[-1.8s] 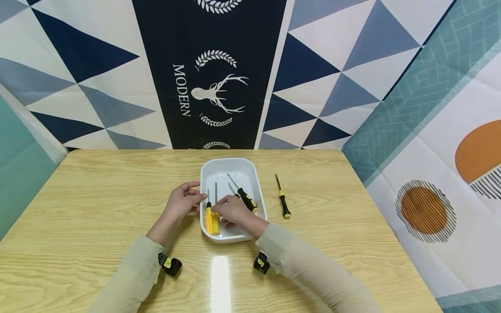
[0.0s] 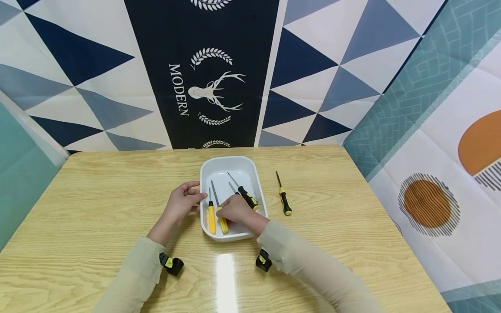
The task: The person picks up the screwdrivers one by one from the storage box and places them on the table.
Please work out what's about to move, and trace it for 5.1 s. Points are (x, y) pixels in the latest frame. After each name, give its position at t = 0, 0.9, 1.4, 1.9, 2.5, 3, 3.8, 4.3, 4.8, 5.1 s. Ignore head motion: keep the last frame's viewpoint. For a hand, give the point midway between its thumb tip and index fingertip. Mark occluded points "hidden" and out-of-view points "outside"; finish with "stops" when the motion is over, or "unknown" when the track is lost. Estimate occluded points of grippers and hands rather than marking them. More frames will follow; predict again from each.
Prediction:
long screwdriver with all-yellow handle: (220, 212) (224, 206) (229, 202) (234, 198) (238, 194) (242, 191) (249, 189) (253, 187) (261, 186) (264, 185)
right hand: (227, 214) (231, 209) (236, 203) (242, 199) (245, 194) (250, 193) (257, 189) (261, 188) (268, 186) (271, 185)

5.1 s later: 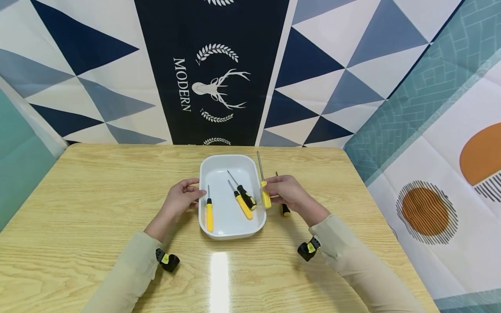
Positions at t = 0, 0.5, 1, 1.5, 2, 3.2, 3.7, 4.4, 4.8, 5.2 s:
long screwdriver with all-yellow handle: (264, 185) (268, 185) (271, 186) (274, 186) (278, 187) (285, 188) (288, 190) (292, 193) stops
right hand: (271, 186) (276, 186) (279, 186) (282, 186) (285, 188) (293, 189) (296, 190) (300, 193) stops

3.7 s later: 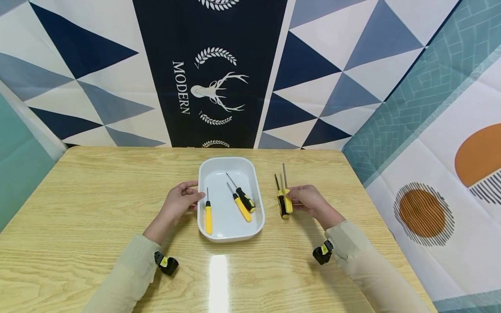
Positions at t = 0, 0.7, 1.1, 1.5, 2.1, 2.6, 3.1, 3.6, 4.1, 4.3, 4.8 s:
long screwdriver with all-yellow handle: (287, 192) (291, 196) (292, 198) (292, 198) (294, 199) (295, 198) (294, 199) stops
right hand: (294, 192) (298, 195) (299, 198) (298, 198) (299, 197) (299, 198) (299, 198) (303, 194) (303, 188) (304, 186) (299, 186)

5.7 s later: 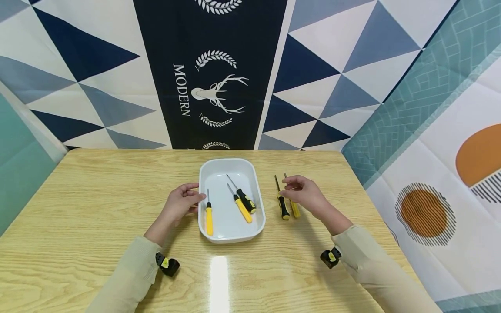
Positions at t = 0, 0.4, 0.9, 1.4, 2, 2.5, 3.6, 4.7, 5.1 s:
right hand: (290, 188) (287, 189) (283, 190) (278, 191) (270, 193) (261, 193) (248, 196) (226, 206) (223, 207)

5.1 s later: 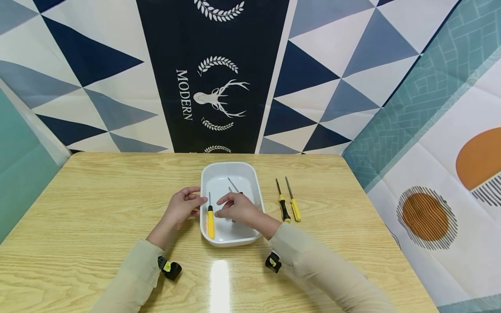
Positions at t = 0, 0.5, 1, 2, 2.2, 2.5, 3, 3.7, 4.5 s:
orange-yellow screwdriver with black collar: (211, 216) (211, 216) (211, 216) (210, 216) (209, 216) (209, 216) (210, 216) (212, 216) (219, 210)

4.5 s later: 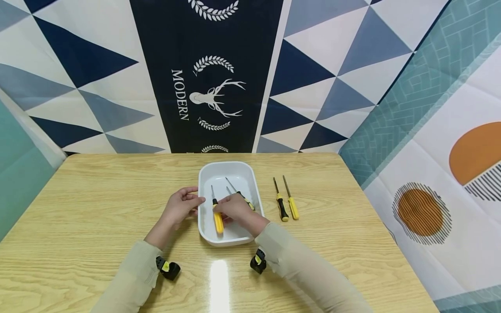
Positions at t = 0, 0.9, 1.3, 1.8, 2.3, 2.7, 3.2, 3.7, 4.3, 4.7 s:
orange-yellow screwdriver with black collar: (217, 210) (222, 203) (225, 199) (236, 193) (242, 192) (252, 187) (262, 187) (273, 188) (288, 189) (292, 191)
right hand: (223, 209) (229, 203) (232, 199) (241, 193) (248, 192) (258, 187) (269, 186) (279, 186) (295, 187) (299, 190)

